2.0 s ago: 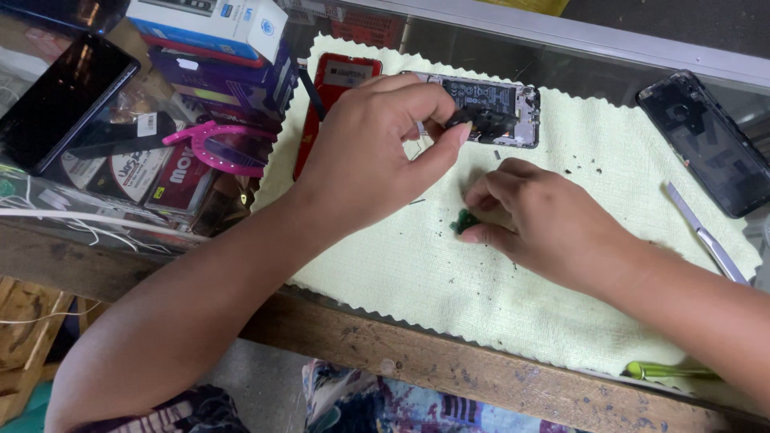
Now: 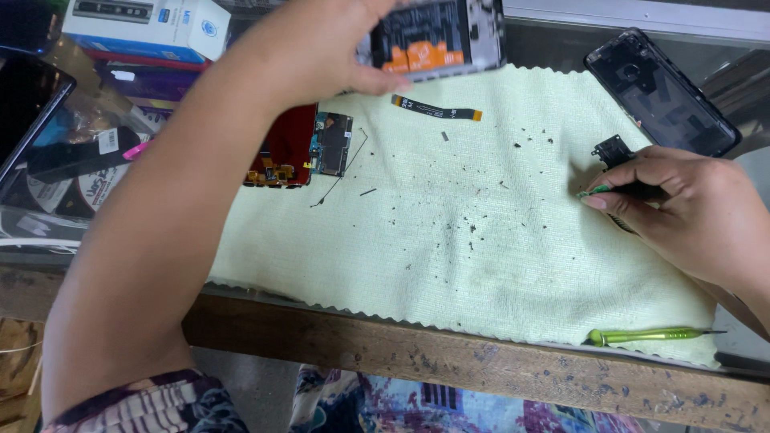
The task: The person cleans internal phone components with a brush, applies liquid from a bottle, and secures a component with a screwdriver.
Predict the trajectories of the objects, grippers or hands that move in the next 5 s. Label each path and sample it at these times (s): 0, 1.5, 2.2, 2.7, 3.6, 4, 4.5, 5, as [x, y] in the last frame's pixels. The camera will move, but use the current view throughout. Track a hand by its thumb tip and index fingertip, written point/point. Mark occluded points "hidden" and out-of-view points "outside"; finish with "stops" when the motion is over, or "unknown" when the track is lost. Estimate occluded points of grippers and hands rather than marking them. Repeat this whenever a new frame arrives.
open phone chassis with battery: [423, 38] [492, 274] [496, 281] [497, 281] [495, 282] stops
small green circuit board: [594, 191] [568, 257] [591, 233] [574, 245] [547, 264] stops
black plastic speaker cover: [618, 158] [596, 174] stops
left hand: [402, 89]/outside [451, 318]/[495, 234] [472, 327]/[510, 241] [470, 330]/[509, 244] [470, 331]/[509, 246] [468, 333]/[512, 247] [478, 326]/[520, 257] [478, 327]/[522, 259]
right hand: [598, 207]/[600, 190] [591, 275]/[569, 251] [602, 265]/[564, 245] [613, 259]/[581, 238] [580, 268]/[559, 253] [558, 273]/[541, 261] [548, 275]/[533, 259] [571, 293]/[555, 265]

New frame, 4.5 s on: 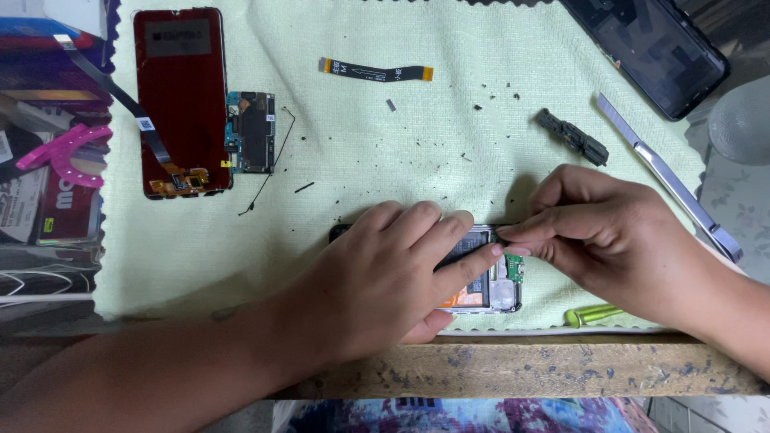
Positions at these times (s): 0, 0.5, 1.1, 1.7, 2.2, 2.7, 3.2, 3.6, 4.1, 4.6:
left hand: [448, 323]/[488, 245] [449, 324]/[490, 247] [448, 321]/[486, 245] [451, 321]/[499, 249] [448, 321]/[498, 250] [447, 320]/[494, 249] [449, 319]/[497, 246] [446, 322]/[497, 250] [443, 328]/[498, 242] [432, 348]/[481, 233]
right hand: [522, 256]/[504, 239] [547, 273]/[528, 245] [570, 282]/[545, 243] [558, 297]/[536, 262] [589, 302]/[520, 262] [578, 293]/[519, 263] [567, 263]/[518, 251] [596, 314]/[532, 278] [594, 177]/[607, 142] [610, 152]/[607, 122]

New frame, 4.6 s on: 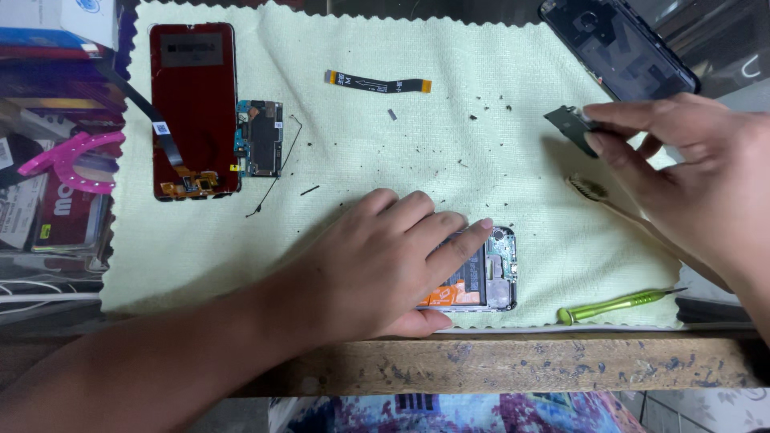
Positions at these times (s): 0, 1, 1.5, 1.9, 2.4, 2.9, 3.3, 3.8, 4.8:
open phone chassis with battery: [457, 279] [424, 258] stops
black plastic speaker cover: [575, 129] [566, 185] [576, 158] [571, 163] [565, 184] [546, 171] stops
black flex cable with orange ends: [378, 84] [378, 84] [406, 74] [432, 62] [460, 149] [487, 231] [482, 233] [431, 231] [484, 227]
left hand: [431, 338]/[477, 224] [402, 390]/[408, 380] [351, 68]/[355, 68] [410, 70]/[424, 63] [453, 257]/[441, 251] [447, 260]/[425, 271] [457, 254]/[449, 243] [451, 162]/[475, 126] [467, 260]/[433, 256]
right hand: [599, 146]/[595, 118] [582, 195]/[559, 140] [596, 164]/[574, 116] [589, 175]/[564, 130] [574, 200]/[544, 161] [555, 248]/[512, 225] [544, 268]/[496, 237] [548, 264]/[494, 244] [552, 261]/[493, 233]

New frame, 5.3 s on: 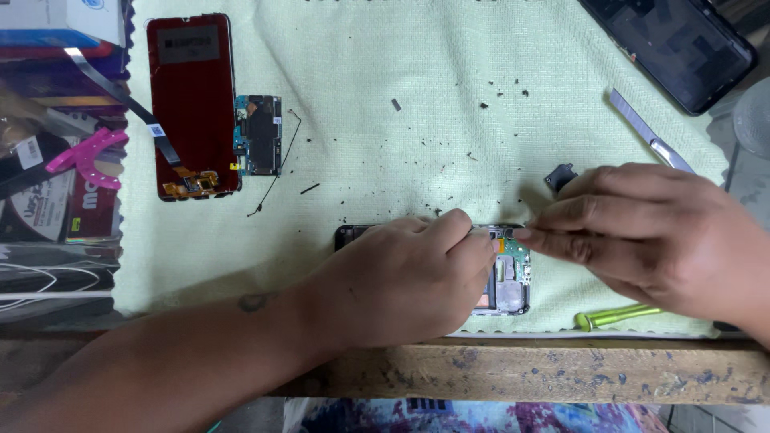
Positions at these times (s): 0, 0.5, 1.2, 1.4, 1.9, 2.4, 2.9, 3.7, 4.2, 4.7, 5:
open phone chassis with battery: [487, 286] [487, 286] [476, 291] [465, 293] [472, 285] [472, 286] [471, 285] [468, 284] [474, 278] [482, 274] [478, 280]
black plastic speaker cover: [562, 179] [562, 179] [562, 179] [564, 211] [572, 216] [601, 228] [573, 219] [563, 230] [590, 213] [583, 210] [583, 210]
black flex cable with orange ends: [498, 245] [478, 246] [477, 253] stops
clear plastic bottle: [752, 117] [752, 117] [752, 117] [752, 117] [752, 117] [752, 117] [752, 117] [752, 117] [752, 117] [752, 117] outside
left hand: [453, 279]/[433, 279] [462, 264]/[462, 250] [459, 272]/[478, 253] [453, 286]/[494, 248] [452, 334]/[464, 270] [454, 332]/[462, 266] [449, 341]/[460, 263] [439, 335]/[480, 235] [472, 299]/[498, 295] [476, 338]/[541, 262] [467, 332]/[503, 218]
right hand: [559, 262]/[519, 238] [558, 269]/[514, 248] [616, 209]/[594, 186] [622, 260]/[577, 198] [621, 266]/[560, 195] [630, 244]/[592, 213] [615, 186]/[609, 164] [590, 241]/[563, 196] [606, 215]/[588, 170] [668, 213]/[662, 157] [700, 226]/[713, 167]

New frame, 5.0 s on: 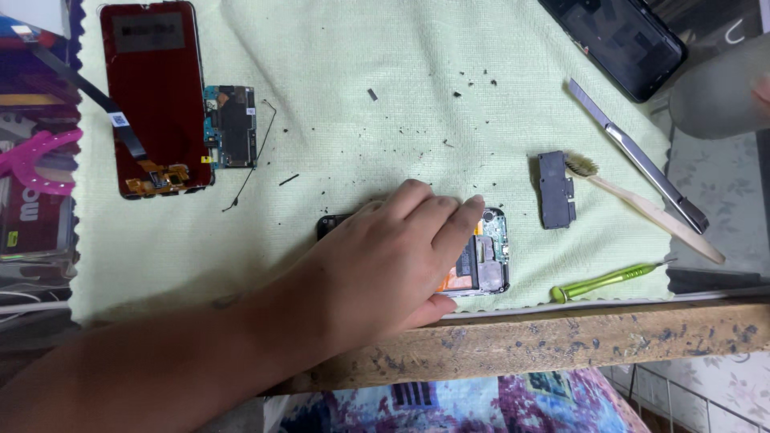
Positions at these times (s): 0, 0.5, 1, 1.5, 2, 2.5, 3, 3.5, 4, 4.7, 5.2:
open phone chassis with battery: [457, 261] [462, 259] [459, 260] [463, 259] [458, 255] [457, 257] [447, 238] stops
cream toothbrush: [644, 207] [644, 207] [644, 207] [644, 207] [644, 207] [623, 205] [624, 241] [563, 252] [570, 247] [557, 246] [566, 254]
clear plastic bottle: [722, 99] [623, 198] [616, 211] [700, 128] [747, 88] [711, 92] stops
left hand: [450, 314]/[477, 201] [442, 242]/[478, 189] [442, 272]/[470, 188] [443, 287]/[474, 190] [453, 317]/[479, 166] [438, 311]/[477, 176] [442, 266]/[480, 218] [448, 272]/[476, 234] [448, 267]/[471, 233] [445, 273]/[468, 237] [440, 268]/[470, 236]
right hand: [643, 200]/[651, 147] [626, 238]/[587, 215] [626, 220]/[569, 266] [621, 218]/[663, 156] [615, 217]/[635, 179] [625, 219]/[638, 195] [659, 232]/[657, 230] [567, 270]/[540, 257] [593, 266]/[556, 248] [582, 261]/[554, 244] [589, 263]/[571, 254]

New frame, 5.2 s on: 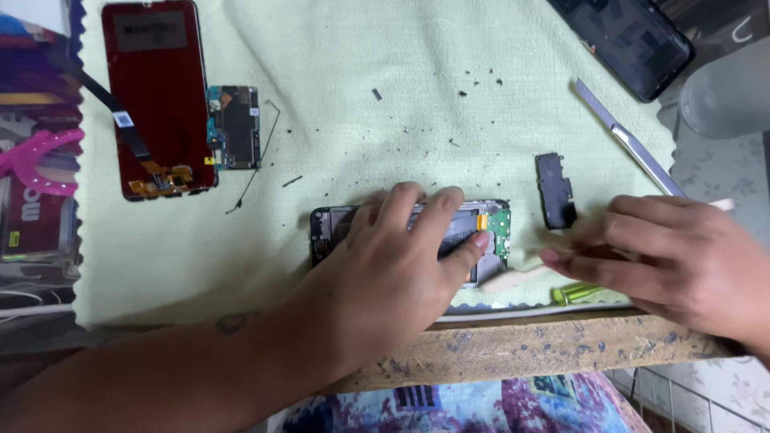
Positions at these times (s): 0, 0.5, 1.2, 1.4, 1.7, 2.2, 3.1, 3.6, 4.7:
open phone chassis with battery: [448, 241] [444, 236] [443, 240] [443, 235] [447, 238] [444, 241] [442, 240] [443, 240] [456, 262]
cream toothbrush: [571, 259] [594, 238] [539, 258] [542, 255] [597, 253] [592, 250] [574, 253] [589, 245] [732, 180]
left hand: [446, 272]/[476, 241] [447, 265]/[490, 228] [436, 265]/[472, 220] [433, 269]/[472, 222] [439, 269]/[475, 224] [432, 273]/[470, 222] [427, 283]/[467, 225] [437, 292]/[465, 229] [450, 317]/[491, 218]
right hand: [595, 268]/[577, 259] [600, 268]/[576, 250] [583, 259]/[546, 252] [581, 265]/[547, 253] [609, 276]/[577, 258] [617, 268]/[573, 244] [597, 268]/[570, 252] [620, 266]/[582, 248] [685, 207]/[680, 176]

